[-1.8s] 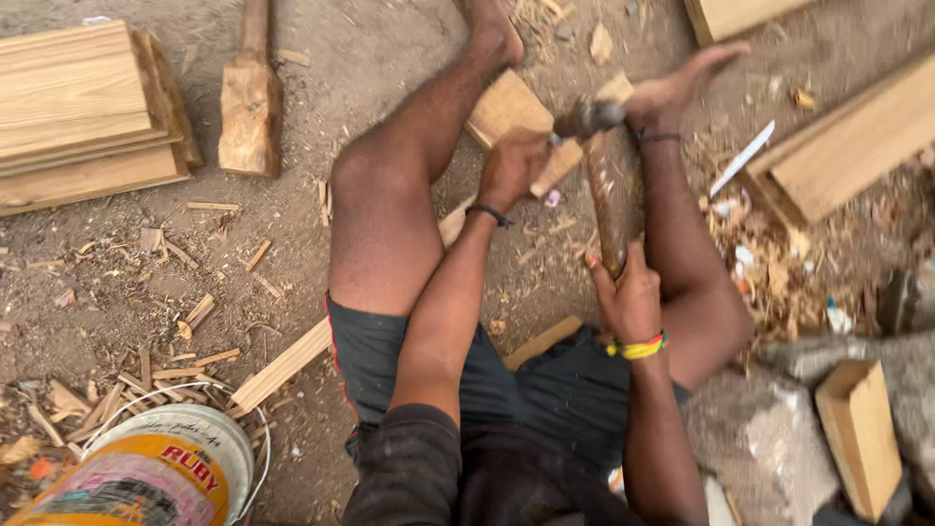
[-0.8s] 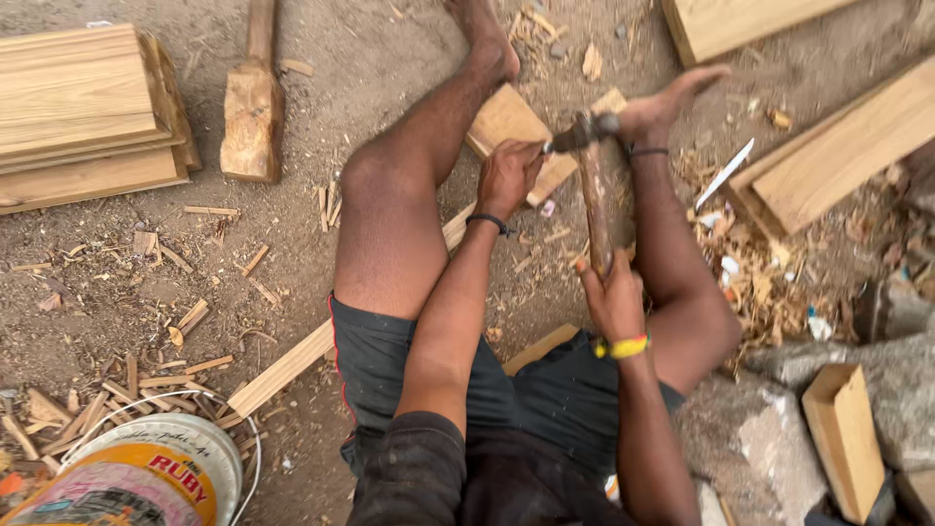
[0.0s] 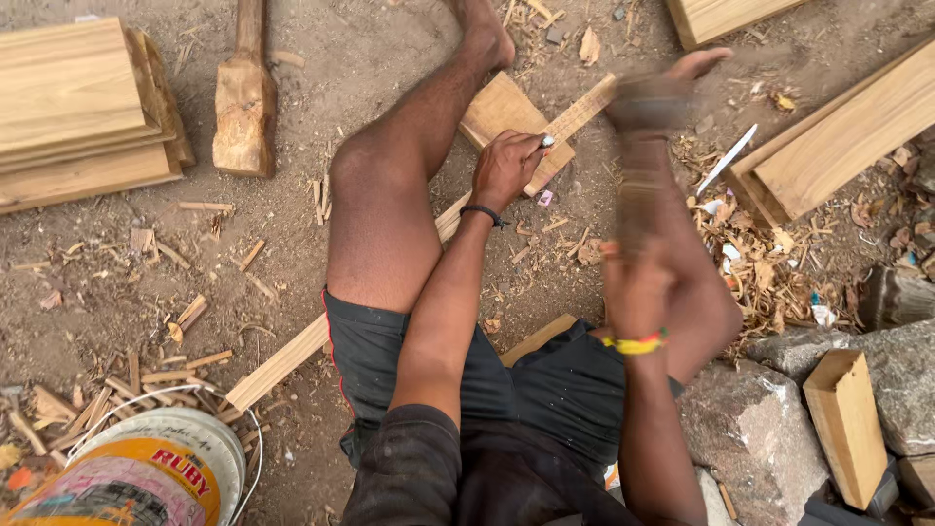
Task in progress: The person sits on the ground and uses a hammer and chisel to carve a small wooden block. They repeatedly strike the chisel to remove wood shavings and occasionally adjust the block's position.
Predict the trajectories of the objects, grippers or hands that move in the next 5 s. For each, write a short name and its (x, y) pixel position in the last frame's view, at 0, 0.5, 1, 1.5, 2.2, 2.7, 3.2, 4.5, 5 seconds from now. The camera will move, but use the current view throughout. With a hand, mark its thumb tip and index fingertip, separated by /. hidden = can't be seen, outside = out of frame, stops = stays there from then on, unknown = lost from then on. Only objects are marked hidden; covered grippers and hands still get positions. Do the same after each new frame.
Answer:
hammer with wooden handle: (640, 187) (711, 193) (587, 199) (849, 266) (583, 186) (892, 304) (595, 210) (818, 214) (591, 186)
small metal chisel: (542, 146) (540, 149) (539, 150) (517, 140) (525, 134) (535, 140) (529, 140) (520, 135) (527, 139)
left hand: (540, 152)/(543, 141) (540, 153)/(544, 144) (541, 156)/(546, 148) (519, 147)/(519, 137) (525, 144)/(527, 137) (534, 147)/(536, 136) (534, 147)/(534, 140) (522, 142)/(524, 128) (525, 146)/(526, 132)
right hand: (613, 253)/(633, 265) (637, 269)/(655, 262) (591, 271)/(611, 269) (701, 298)/(718, 288) (577, 267)/(596, 264) (767, 297)/(778, 265) (585, 281)/(603, 281) (686, 281)/(694, 277) (588, 248)/(613, 249)

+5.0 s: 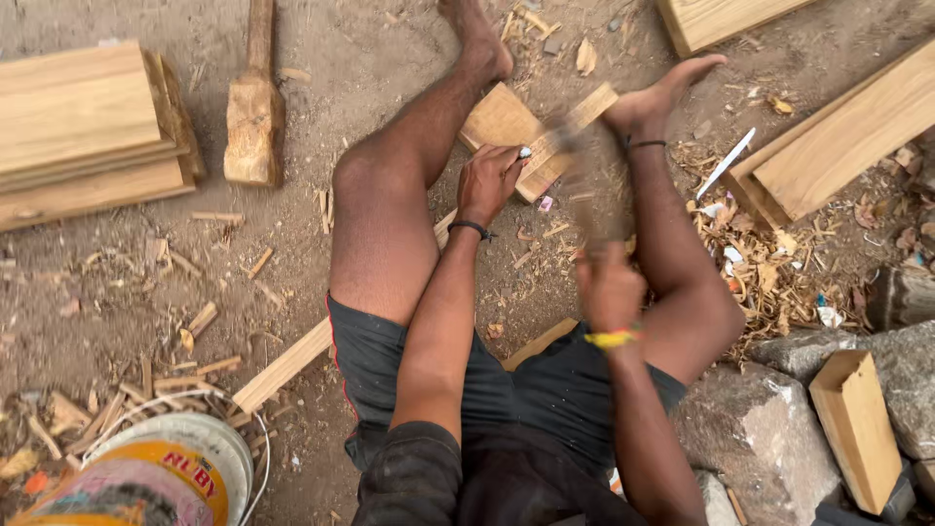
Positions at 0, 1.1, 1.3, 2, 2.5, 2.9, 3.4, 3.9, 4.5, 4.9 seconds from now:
hammer with wooden handle: (584, 197) (566, 218) (615, 212) (578, 203) (845, 274) (550, 207) (779, 254) (555, 217) (852, 362) (612, 206)
small metal chisel: (522, 155) (524, 161) (523, 160) (523, 164) (506, 156) (507, 169) (506, 166) (512, 173) stops
left hand: (520, 161)/(520, 148) (521, 171)/(524, 157) (524, 167)/(524, 160) (525, 169)/(524, 163) (507, 161)/(507, 152) (505, 171)/(509, 159) (509, 170)/(509, 160) (514, 176)/(517, 164) stops
right hand: (584, 257)/(608, 257) (566, 281)/(590, 266) (585, 288)/(596, 288) (574, 274)/(591, 277) (742, 295)/(734, 280) (572, 265)/(591, 261) (656, 324)/(657, 299) (571, 275)/(592, 269) (770, 368)/(751, 329) (590, 279)/(601, 279)

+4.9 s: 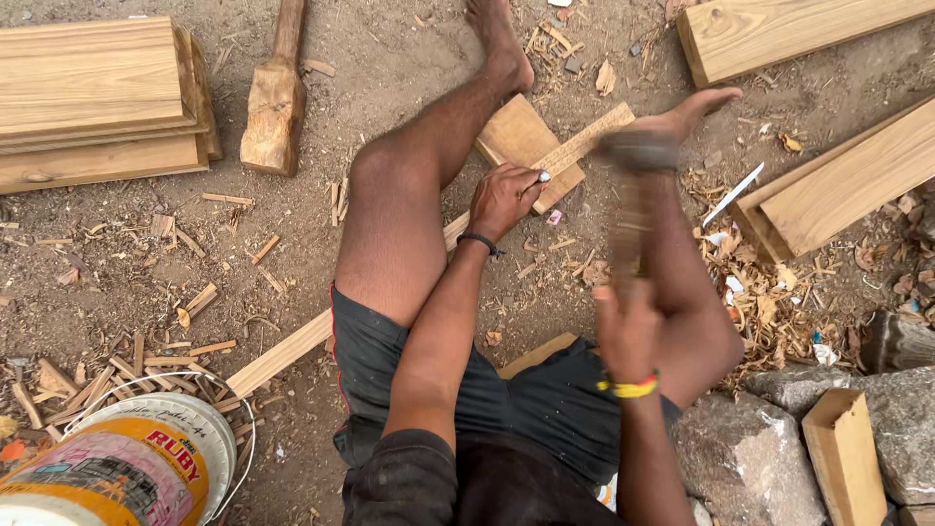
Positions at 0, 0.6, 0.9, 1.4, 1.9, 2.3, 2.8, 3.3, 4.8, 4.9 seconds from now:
hammer with wooden handle: (631, 219) (568, 299) (561, 289) (558, 282) (550, 288) (562, 284) (561, 285) (563, 292) (549, 290) (547, 286)
small metal chisel: (539, 180) (526, 181) (532, 172) (513, 164) (513, 144) (478, 169) (504, 168) (507, 161) (496, 134) (504, 135)
long narrow wooden strip: (454, 232) (454, 232) (454, 232) (454, 232) (444, 224) (415, 248) (434, 236) (430, 235) (427, 229) (425, 226)
left hand: (539, 183)/(540, 176) (529, 185)/(529, 175) (533, 178)/(534, 168) (517, 167)/(516, 158) (519, 154)/(515, 144) (480, 172)/(476, 164) (524, 191)/(499, 164) (526, 181)/(503, 158) (506, 140)/(504, 130) (513, 144)/(511, 134)
right hand: (604, 290)/(614, 291) (553, 309)/(558, 321) (541, 315)/(549, 324) (536, 311)/(542, 316) (530, 312)/(536, 322) (544, 306)/(545, 311) (544, 309)/(548, 313) (546, 311)/(548, 314) (535, 310)/(541, 317) (536, 310)/(539, 315)

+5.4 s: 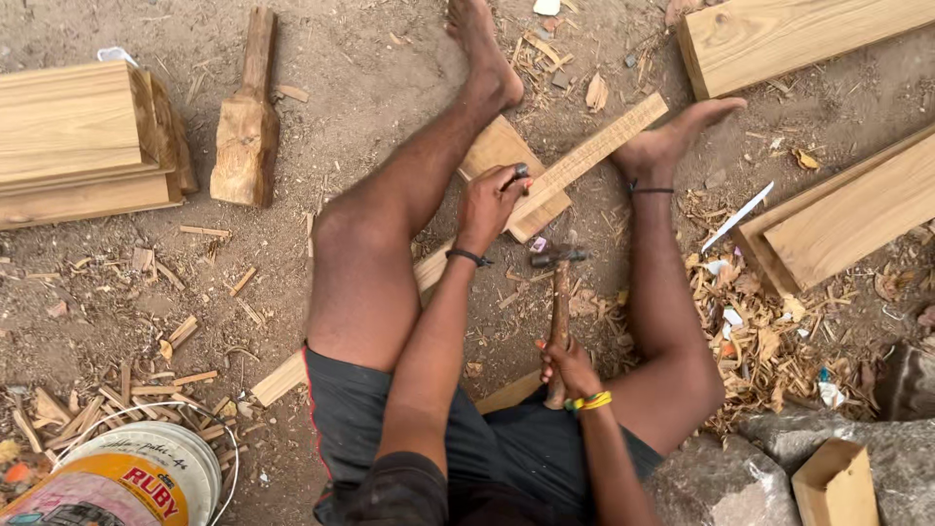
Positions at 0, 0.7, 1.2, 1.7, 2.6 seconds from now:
hammer with wooden handle: (561, 307) (546, 300) (543, 295) (559, 302) (641, 305)
small metal chisel: (517, 174) (529, 186) (537, 181) (523, 176) (542, 183)
left hand: (525, 183)/(524, 172) (532, 194)/(530, 186) (546, 189)/(535, 186) (528, 188)/(531, 184) (541, 192)/(541, 186)
right hand: (542, 344)/(547, 343) (531, 332)/(540, 348) (516, 328)/(532, 332) (541, 324)/(541, 330) (584, 347)/(600, 350)

